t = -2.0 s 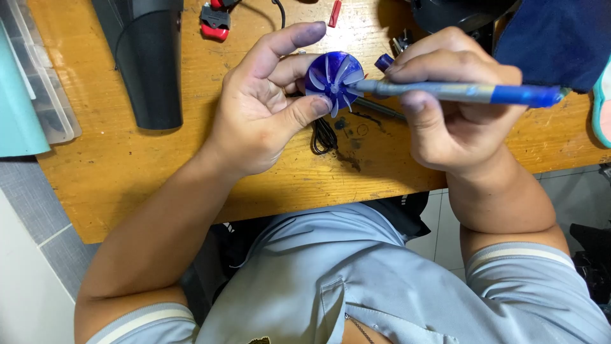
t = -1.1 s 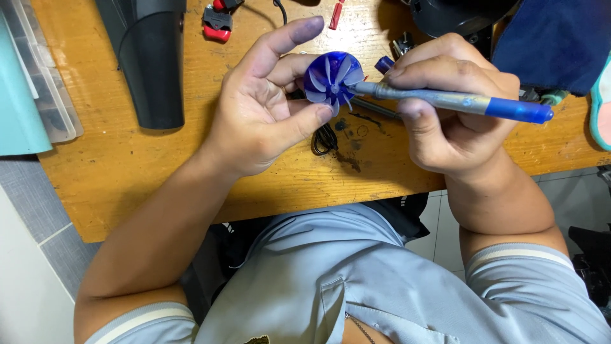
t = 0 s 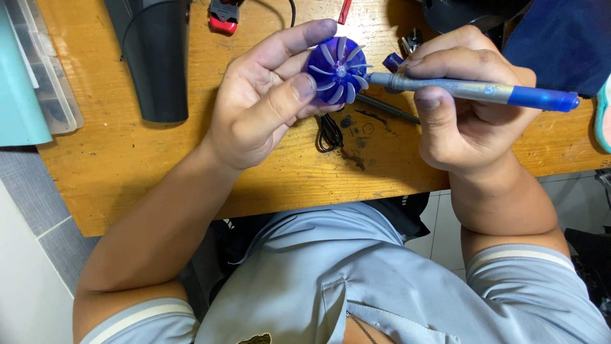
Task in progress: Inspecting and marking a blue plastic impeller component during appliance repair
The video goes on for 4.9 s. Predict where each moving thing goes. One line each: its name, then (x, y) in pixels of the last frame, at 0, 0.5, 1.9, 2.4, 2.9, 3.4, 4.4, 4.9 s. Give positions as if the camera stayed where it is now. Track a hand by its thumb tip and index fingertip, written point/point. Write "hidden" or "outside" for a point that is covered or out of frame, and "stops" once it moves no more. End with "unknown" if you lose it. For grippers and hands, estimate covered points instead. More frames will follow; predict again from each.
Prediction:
silver and blue marker pen: (470, 91) (461, 99) (463, 132) (440, 131) (445, 130) (433, 127) (426, 123) (425, 123)
left hand: (311, 84)/(329, 28) (335, 98)/(333, 30) (324, 92)/(316, 26) (331, 96)/(320, 28) (329, 94)/(315, 26) (330, 96)/(311, 37) (333, 101)/(307, 45) (335, 103)/(317, 33)
right hand: (426, 82)/(415, 70) (421, 96)/(407, 74) (427, 123)/(418, 102) (404, 120)/(397, 96) (411, 119)/(401, 97) (398, 122)/(394, 93) (394, 117)/(387, 90) (392, 116)/(387, 89)

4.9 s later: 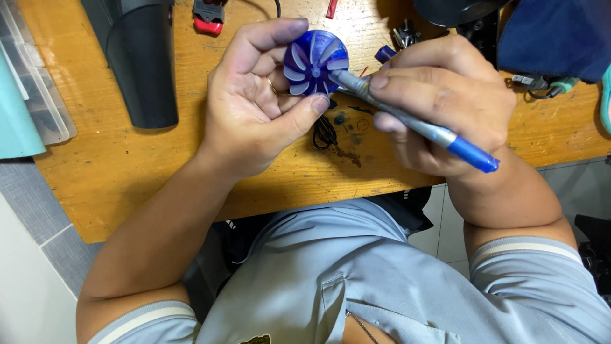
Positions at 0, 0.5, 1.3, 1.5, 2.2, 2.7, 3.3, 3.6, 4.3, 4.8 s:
blue plastic impeller: (316, 64) (314, 63) (325, 67) (328, 73) (325, 66) (324, 67) (320, 62) (320, 63) stops
silver and blue marker pen: (415, 120) (435, 115) (468, 93) (452, 99) (435, 114) (432, 114) (437, 110) (434, 112) (457, 106) (448, 113)
left hand: (324, 102)/(302, 31) (323, 100)/(295, 37) (328, 106)/(316, 33) (332, 109)/(324, 39) (324, 102)/(315, 27) (323, 99)/(314, 28) (320, 94)/(309, 21) (316, 92)/(307, 22) stops
right hand: (380, 115)/(375, 86) (393, 108)/(386, 81) (428, 87)/(414, 63) (408, 97)/(396, 74) (394, 109)/(386, 78) (393, 108)/(384, 80) (400, 98)/(395, 72) (397, 104)/(390, 76) (415, 96)/(406, 72) (406, 103)/(395, 84)

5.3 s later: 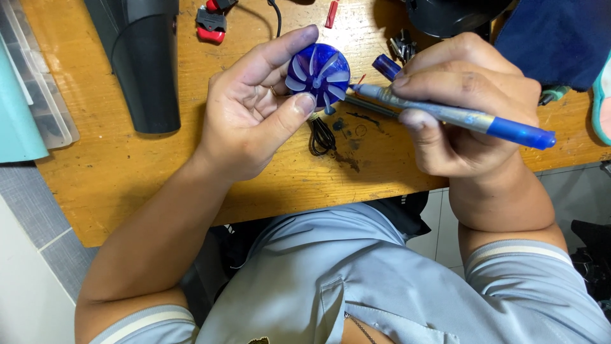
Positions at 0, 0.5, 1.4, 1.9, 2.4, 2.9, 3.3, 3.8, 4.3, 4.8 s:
silver and blue marker pen: (451, 115) (449, 119) (459, 118) (433, 116) (435, 109) (442, 107) (459, 104) (466, 103) (457, 107) (459, 110)
left hand: (313, 101)/(309, 33) (312, 99)/(310, 33) (314, 101)/(304, 35) (319, 102)/(324, 43) (319, 97)/(320, 43) (315, 94)/(314, 38) (309, 90)/(307, 31) (302, 86)/(300, 28) (307, 90)/(307, 35) (308, 91)/(306, 34)
right hand: (407, 106)/(398, 89) (404, 111)/(395, 93) (417, 110)/(406, 92) (389, 112)/(382, 89) (390, 106)/(382, 84) (398, 102)/(389, 82) (417, 96)/(406, 80) (425, 95)/(415, 73) (416, 98)/(407, 76) (416, 105)/(405, 85)

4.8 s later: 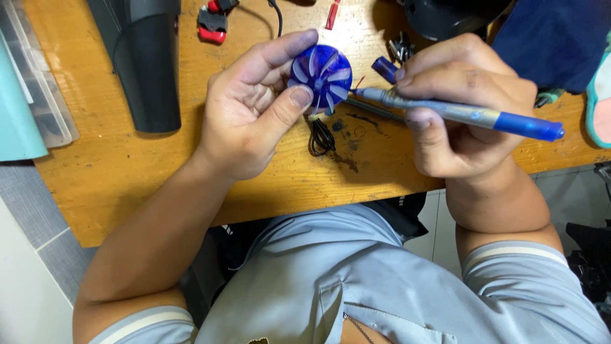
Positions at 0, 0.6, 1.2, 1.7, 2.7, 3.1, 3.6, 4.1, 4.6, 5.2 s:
silver and blue marker pen: (456, 112) (449, 113) (426, 129) (422, 128) (419, 129) (429, 129) (441, 125) (434, 129) (439, 124) (435, 122)
right hand: (415, 107)/(404, 88) (414, 107)/(403, 83) (391, 123)/(386, 93) (388, 123)/(381, 93) (385, 122)/(378, 101) (394, 119)/(386, 95) (400, 115)/(392, 95) (394, 122)/(386, 100) (402, 115)/(393, 92) (397, 116)/(387, 91)

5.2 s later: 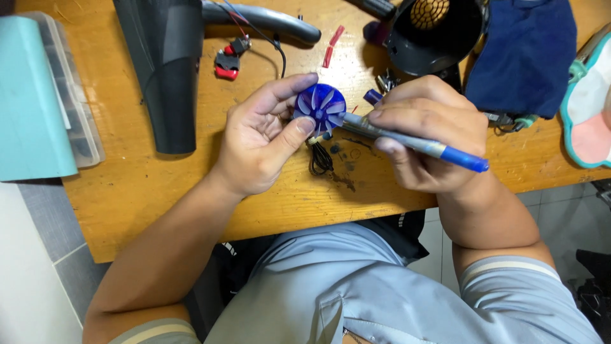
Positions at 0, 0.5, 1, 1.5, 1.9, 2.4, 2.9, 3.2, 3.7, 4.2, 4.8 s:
blue plastic impeller: (320, 109) (322, 110) (321, 109) (321, 108) (317, 89) (339, 122) (344, 133) (344, 134) (341, 137) (336, 127) (336, 128)
silver and blue marker pen: (412, 142) (416, 134) (409, 137) (428, 126) (462, 115) (390, 97) (390, 105) (397, 109) (391, 121) (456, 157) (431, 155)
left hand: (311, 122)/(313, 80) (314, 121)/(317, 77) (315, 122)/(315, 79) (314, 122)/(312, 73) (309, 120)/(304, 74) (324, 141)/(344, 140) (327, 147)/(344, 144) (328, 170)/(333, 91) (333, 169)/(332, 101) (331, 156)/(327, 97) (333, 155)/(328, 96)
right hand: (380, 138)/(372, 117) (387, 130)/(375, 120) (376, 134)/(366, 125) (391, 122)/(382, 113) (439, 110)/(431, 82) (356, 165)/(370, 79) (351, 166)/(370, 101) (351, 166)/(382, 108) (350, 164)/(367, 121) (427, 158)/(414, 128) (398, 153)/(388, 129)

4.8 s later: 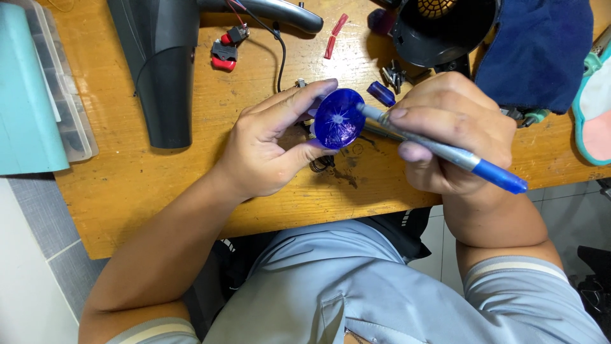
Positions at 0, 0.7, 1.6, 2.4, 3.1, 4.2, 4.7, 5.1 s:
blue plastic impeller: (339, 118) (339, 119) (337, 116) (336, 115) (345, 115) (313, 120) stops
silver and blue marker pen: (441, 147) (434, 150) (443, 151) (426, 125) (391, 95) (424, 156) (430, 158) (423, 162)
left hand: (336, 148)/(331, 85) (336, 146)/(332, 85) (334, 145)/(328, 84) (338, 152)/(328, 85) (338, 144)/(324, 76) (312, 136)/(319, 83) (311, 134)/(323, 86) (318, 142)/(318, 75)
right hand: (406, 145)/(395, 119) (400, 153)/(387, 123) (407, 151)/(395, 122) (401, 131)/(396, 109) (347, 152)/(375, 76) (388, 148)/(385, 130) (392, 154)/(390, 133) (381, 158)/(378, 140)

